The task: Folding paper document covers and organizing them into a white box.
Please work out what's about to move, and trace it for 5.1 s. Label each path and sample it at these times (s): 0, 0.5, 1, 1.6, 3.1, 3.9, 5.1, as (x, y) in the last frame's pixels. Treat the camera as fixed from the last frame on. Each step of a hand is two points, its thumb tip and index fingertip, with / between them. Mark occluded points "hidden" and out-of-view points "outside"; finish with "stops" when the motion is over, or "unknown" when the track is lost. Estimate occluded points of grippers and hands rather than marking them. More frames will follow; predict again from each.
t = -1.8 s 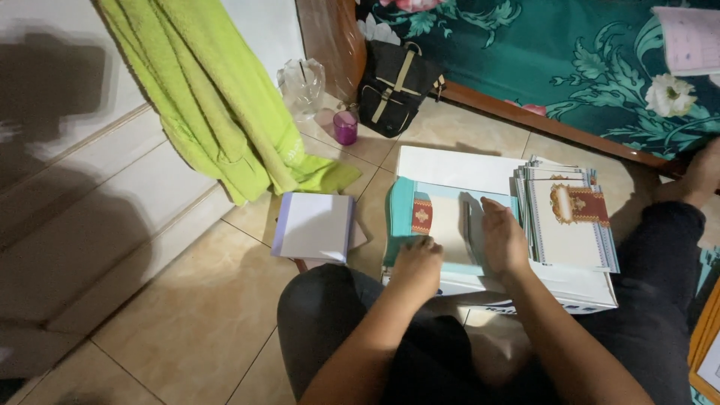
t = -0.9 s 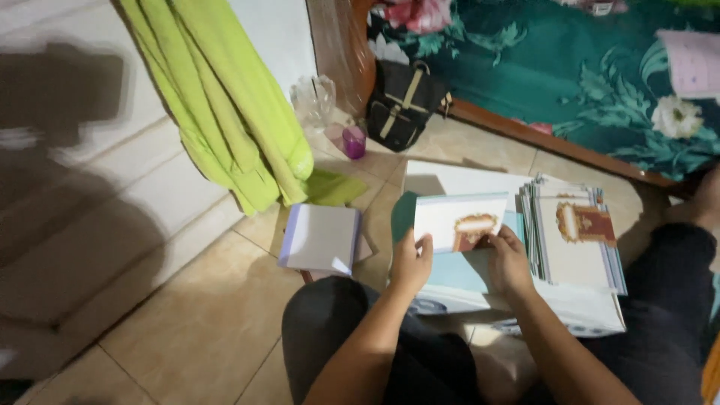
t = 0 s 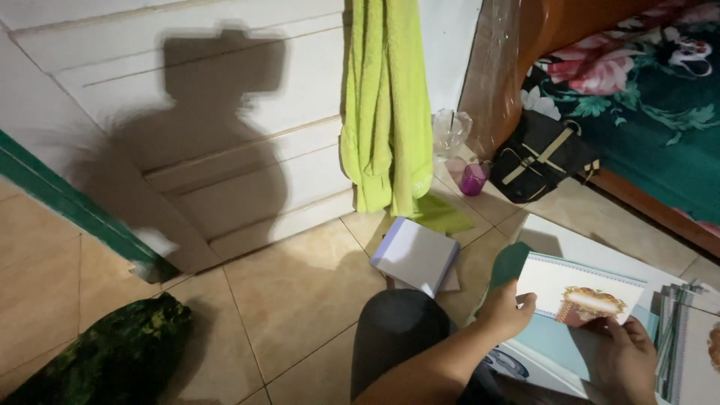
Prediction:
white paper cover with brown and gold emblem: (581, 292) (599, 290) (589, 293) (582, 293) (575, 293) (566, 280) (608, 272)
left hand: (531, 298)/(524, 291) (542, 295)/(533, 285) (537, 294)/(527, 290) (532, 294)/(528, 284) (527, 293)/(522, 284) (519, 288)/(512, 280) (536, 278)/(515, 256)
right hand: (616, 322)/(608, 320) (625, 316)/(625, 314) (618, 322)/(617, 317) (617, 320)/(610, 313) (612, 320)/(604, 314) (599, 315)/(592, 303) (660, 322)/(633, 308)

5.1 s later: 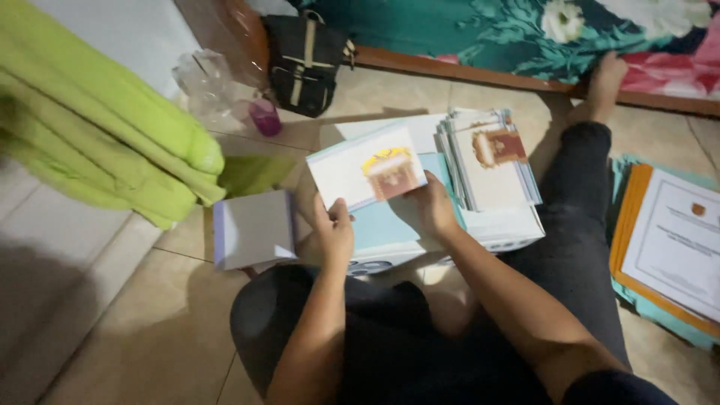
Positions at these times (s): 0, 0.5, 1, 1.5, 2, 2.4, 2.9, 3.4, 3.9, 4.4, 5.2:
white paper cover with brown and gold emblem: (367, 169) (373, 176) (445, 128) (500, 158) (497, 149) (495, 143) (497, 136) stops
white paper cover with brown and gold emblem: (388, 219) (388, 219) (388, 219) (388, 219) (388, 219) (388, 219) (388, 219) (388, 219) (388, 219) (388, 219) (388, 204)
pile of folded white covers: (487, 161) (487, 161) (487, 161) (487, 161) (491, 154) (490, 148) (491, 139) stops
left hand: (340, 199)/(317, 190) (336, 199)/(323, 194) (387, 205)/(386, 201) (381, 211)/(387, 206) (380, 213)/(388, 208) (379, 212)/(387, 208) (378, 213)/(387, 208) (336, 207)/(319, 199) (344, 208)/(332, 192) (338, 217)/(319, 207) (332, 214)/(324, 211)
right hand: (428, 175)/(410, 176) (461, 147)/(443, 141) (472, 161)/(483, 134) (460, 195)/(457, 171) (481, 199)/(468, 176) (464, 198)/(463, 168) (466, 193)/(463, 183) (438, 205)/(453, 187) (446, 210)/(456, 188) (437, 218)/(452, 195) (437, 215)/(450, 192)

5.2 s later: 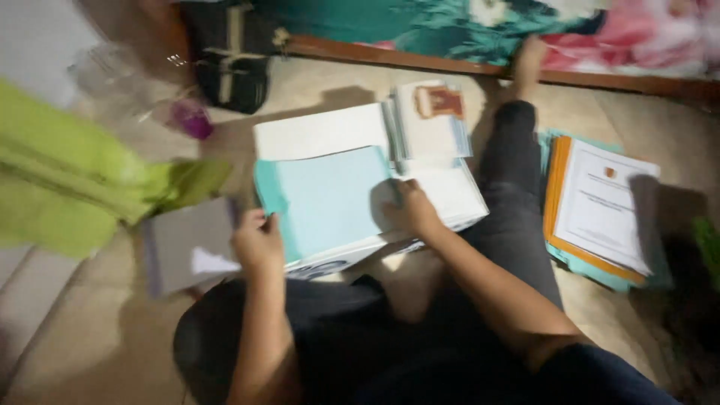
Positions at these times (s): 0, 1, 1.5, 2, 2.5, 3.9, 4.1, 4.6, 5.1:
white paper cover with brown and gold emblem: (334, 202) (327, 198) (339, 203) (341, 197) (318, 214) (295, 205) (293, 220) (308, 221) (377, 155)
left hand: (276, 221)/(266, 218) (260, 215)/(254, 215) (257, 226)/(222, 204) (338, 227)/(340, 221) (320, 216)/(312, 195) (327, 246)/(319, 222) (280, 213)/(260, 185) (343, 263)/(311, 205) (375, 226)/(365, 196)
right hand: (385, 208)/(395, 182) (382, 192)/(399, 165) (386, 197)/(392, 172) (373, 181)/(371, 200) (333, 206)/(327, 180) (327, 232)/(321, 214) (326, 249)/(322, 221) (314, 216)/(311, 186) (407, 169)/(407, 163)

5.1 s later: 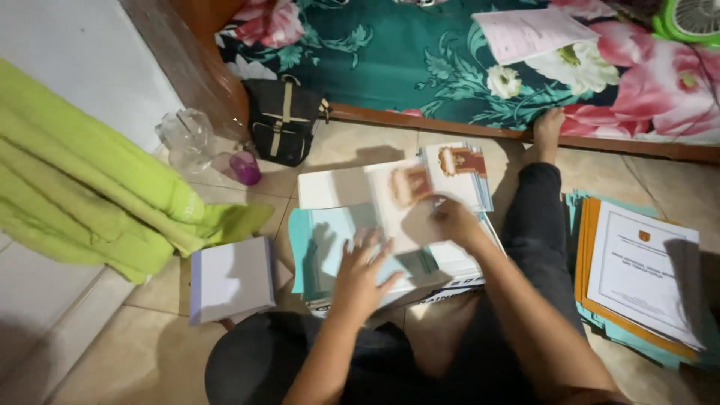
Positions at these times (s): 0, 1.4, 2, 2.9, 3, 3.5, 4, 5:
white paper cover with brown and gold emblem: (406, 204) (444, 188) stops
white paper cover with brown and gold emblem: (358, 236) (360, 249) (319, 269) (331, 261) (330, 264) (364, 240) (319, 262) (309, 266)
left hand: (403, 270)/(394, 240) (341, 267)/(333, 236) (342, 263)/(335, 237) (352, 275)/(337, 245) (368, 298)/(344, 250) (367, 277)/(349, 266) (324, 281)/(311, 254) (304, 256)/(278, 252)
right hand: (434, 218)/(434, 213) (419, 239)/(417, 229) (357, 283)/(351, 258) (352, 244)/(369, 238) (353, 239)/(370, 227) (399, 235)/(408, 214) (345, 287)/(350, 253) (353, 291)/(352, 276)

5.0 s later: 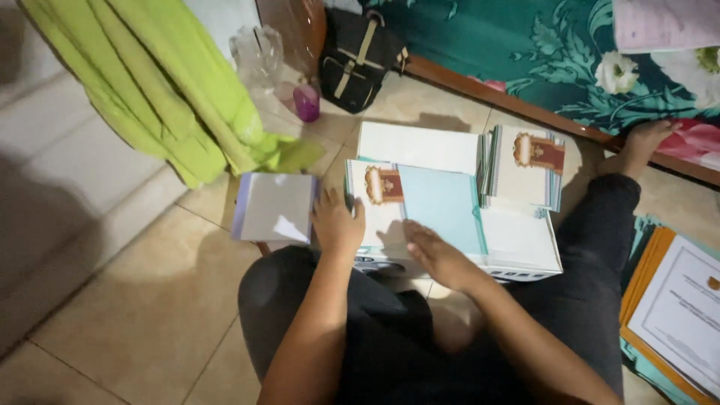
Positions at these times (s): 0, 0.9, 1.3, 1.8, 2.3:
white paper cover with brown and gold emblem: (377, 206) (530, 163) stops
white paper cover with pale blue inside: (436, 209) (436, 209) (436, 209) (423, 201) (404, 200)
left hand: (360, 201)/(336, 192) (434, 239)/(428, 214) (434, 242)/(426, 212) (429, 237)/(425, 214) (397, 218)/(393, 193)
right hand: (406, 243)/(404, 231) (529, 185)/(540, 166) (468, 230)/(486, 214) (481, 216)/(483, 200) (414, 249)/(414, 228)

